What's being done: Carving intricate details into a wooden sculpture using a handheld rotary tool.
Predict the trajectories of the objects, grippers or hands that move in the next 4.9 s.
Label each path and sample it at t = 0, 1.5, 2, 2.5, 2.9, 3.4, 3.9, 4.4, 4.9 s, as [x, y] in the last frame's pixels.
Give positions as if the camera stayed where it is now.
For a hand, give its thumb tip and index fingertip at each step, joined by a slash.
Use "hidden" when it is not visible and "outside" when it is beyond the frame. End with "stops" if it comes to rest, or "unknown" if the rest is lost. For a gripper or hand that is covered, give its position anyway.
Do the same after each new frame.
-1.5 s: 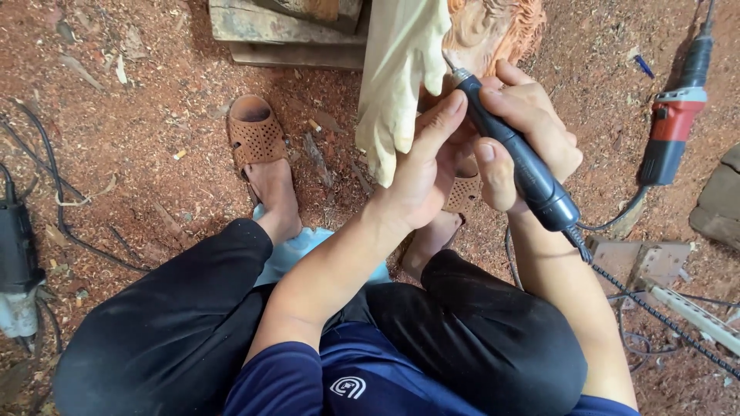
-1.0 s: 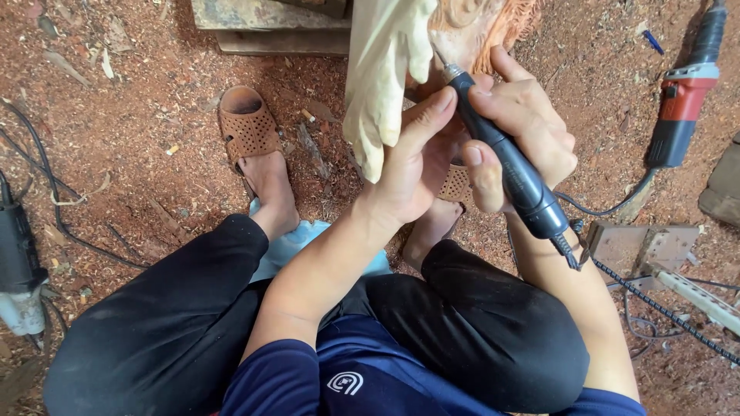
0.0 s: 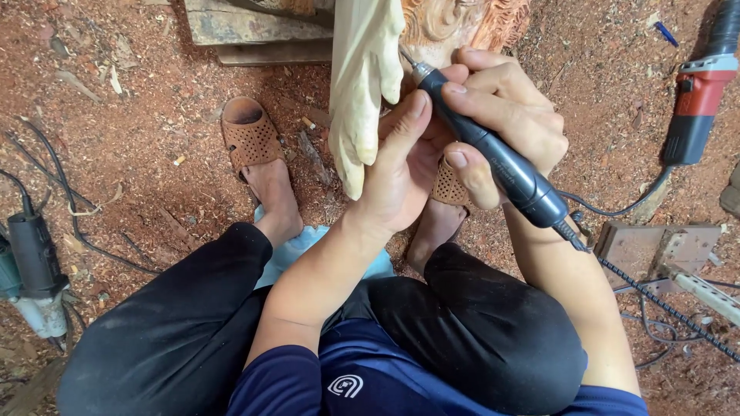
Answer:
black handheld rotary carving tool: [495, 151] [511, 137] [489, 165] [481, 166] [479, 164] [463, 158] [463, 161] [466, 165] [470, 163]
left hand: [421, 100]/[454, 75] [434, 89]/[460, 79] [434, 99]/[467, 85] [424, 96]/[461, 102] [428, 90]/[457, 100] [425, 76]/[465, 74] [422, 79]/[450, 88] [422, 83]/[451, 93] [431, 78]/[458, 95]
right hand: [457, 154]/[447, 96] [476, 130]/[463, 81] [457, 159]/[459, 103] [439, 156]/[450, 102] [435, 157]/[447, 101] [417, 151]/[437, 95] [419, 155]/[438, 101] [420, 159]/[438, 106] [426, 156]/[443, 99]

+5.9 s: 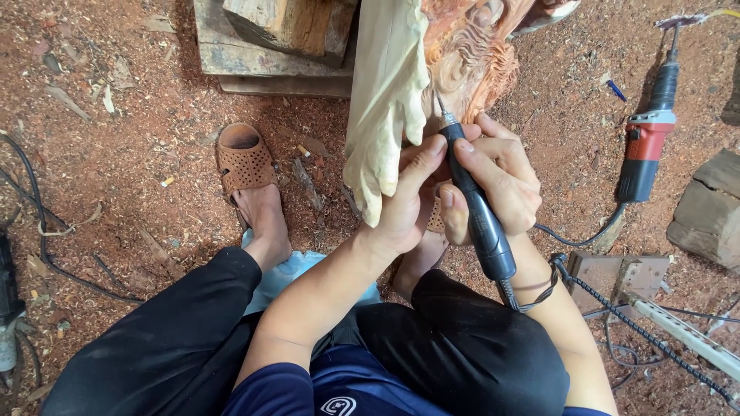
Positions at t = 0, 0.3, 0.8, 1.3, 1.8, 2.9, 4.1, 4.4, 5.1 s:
black handheld rotary carving tool: [479, 200] [481, 199] [466, 194] [536, 266] [600, 280] [527, 172] [543, 177] [549, 167] [544, 171]
left hand: [445, 129]/[463, 146] [446, 127]/[467, 142] [431, 123]/[463, 117] [488, 196]/[517, 193] [512, 206]/[531, 198] [465, 95]/[475, 105] [479, 123]/[500, 139] [481, 114]/[512, 127] [511, 127]/[516, 109]
right hand: [440, 193]/[457, 147] [440, 192]/[457, 144] [429, 188]/[445, 140] [497, 266]/[508, 206] [523, 250]/[538, 207] [475, 129]/[484, 97] [491, 128]/[498, 97] [494, 128]/[499, 96] [492, 136]/[500, 106]

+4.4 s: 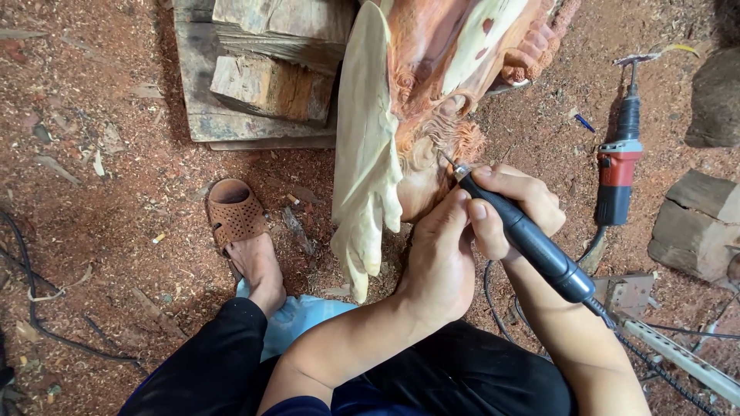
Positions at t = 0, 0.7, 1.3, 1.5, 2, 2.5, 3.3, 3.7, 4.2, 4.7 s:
black handheld rotary carving tool: [525, 235] [520, 239] [496, 237] [496, 239] [500, 242] [525, 241] [595, 226] [542, 220] [529, 211] [532, 211]
left hand: [459, 185]/[488, 197] [487, 205]/[490, 182] [501, 220]/[470, 153] [499, 222]/[467, 153] [502, 226]/[472, 159] [517, 237]/[499, 187] [480, 206]/[515, 207] [487, 211]/[464, 216] [478, 203]/[469, 204] [485, 204]/[476, 198]
right hand: [472, 200]/[474, 169] [472, 205]/[476, 176] [461, 201]/[460, 173] [463, 201]/[462, 173] [455, 200]/[467, 175] [470, 206]/[480, 177] [498, 180]/[500, 163] [464, 165]/[476, 162] [456, 159]/[467, 160] [455, 155]/[466, 158]

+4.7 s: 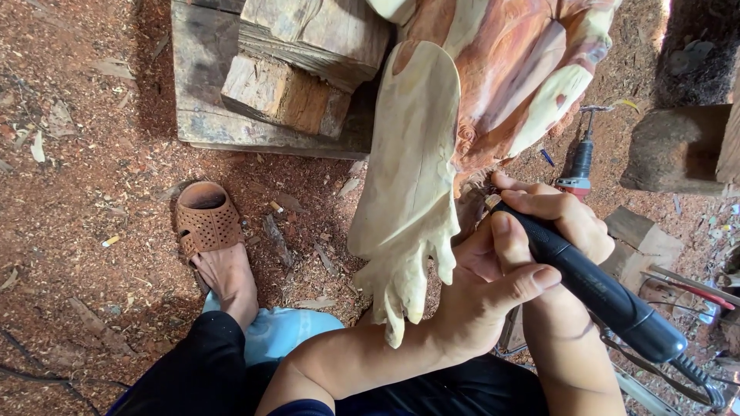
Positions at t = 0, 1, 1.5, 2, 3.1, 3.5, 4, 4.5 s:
black handheld rotary carving tool: [585, 278] [587, 278] [586, 276] [579, 274] [578, 273] [575, 274] [603, 268] [598, 260]
left hand: [548, 271]/[524, 256] [556, 271]/[544, 226] [557, 273]/[543, 233] [554, 274]/[536, 236] [554, 270]/[530, 247] [552, 272]/[533, 244] [566, 273]/[547, 223] [556, 263]/[533, 243]
right hand: [504, 210]/[508, 211] [510, 215]/[517, 210] [512, 215]/[517, 211] [511, 221]/[516, 209] [511, 218]/[515, 208] [511, 220]/[517, 209] [529, 213]/[524, 205] [516, 200]/[510, 195]

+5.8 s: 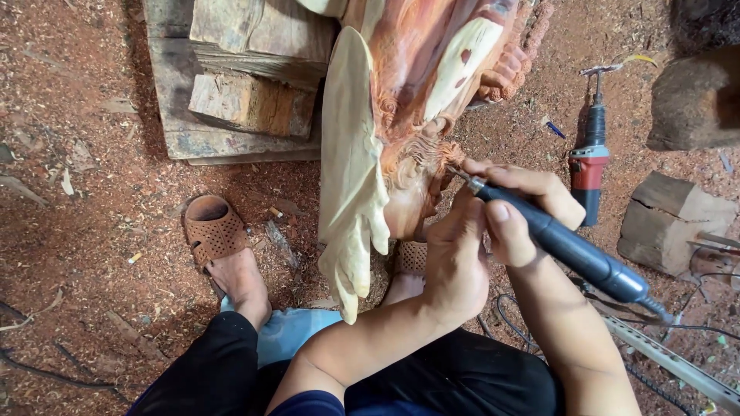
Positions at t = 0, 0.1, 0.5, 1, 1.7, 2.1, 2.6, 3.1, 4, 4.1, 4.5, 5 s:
black handheld rotary carving tool: [557, 238] [541, 239] [531, 224] [528, 228] [532, 231] [538, 225] [528, 232] [543, 223] [542, 244] [540, 257] [614, 279] [608, 289]
left hand: [473, 201]/[500, 181] [461, 198]/[492, 187] [450, 192]/[485, 186] [450, 192]/[482, 183] [453, 196]/[485, 196] [455, 191]/[487, 182] [455, 201]/[477, 180] [461, 195]/[480, 165] [467, 215]/[491, 188] [474, 219]/[499, 194] [509, 313]/[520, 303] [267, 254]/[270, 252]
right hand: [494, 206]/[493, 180] [476, 201]/[478, 172] [468, 190]/[467, 162] [462, 188]/[465, 162] [465, 194]/[467, 169] [469, 191]/[468, 167] [463, 191]/[464, 167] [474, 188]/[471, 166] [482, 221]/[478, 189] [484, 232]/[482, 198] [587, 248]/[590, 212] [584, 274]/[568, 227]

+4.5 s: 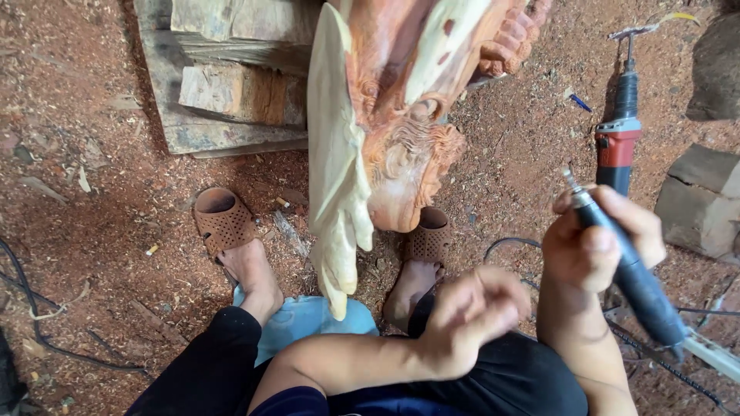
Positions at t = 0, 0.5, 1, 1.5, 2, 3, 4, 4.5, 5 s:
black handheld rotary carving tool: [630, 273] [624, 283] [513, 338] [479, 343] [419, 289] [411, 284] [400, 276] stops
left hand: [508, 311]/[522, 299] [271, 246]/[274, 244] [423, 300]/[443, 270] [432, 307]/[455, 303] [379, 246]/[409, 221] [367, 236]/[401, 217] [364, 231]/[401, 250] [363, 229]/[392, 239] [362, 231]/[399, 217]
right hand: [598, 239]/[606, 197] [597, 266]/[582, 214] [476, 317]/[500, 285] [462, 362]/[475, 303] [400, 319]/[392, 284] [382, 309]/[373, 273] [371, 301]/[366, 270] [374, 302]/[365, 266] [371, 308]/[365, 264]

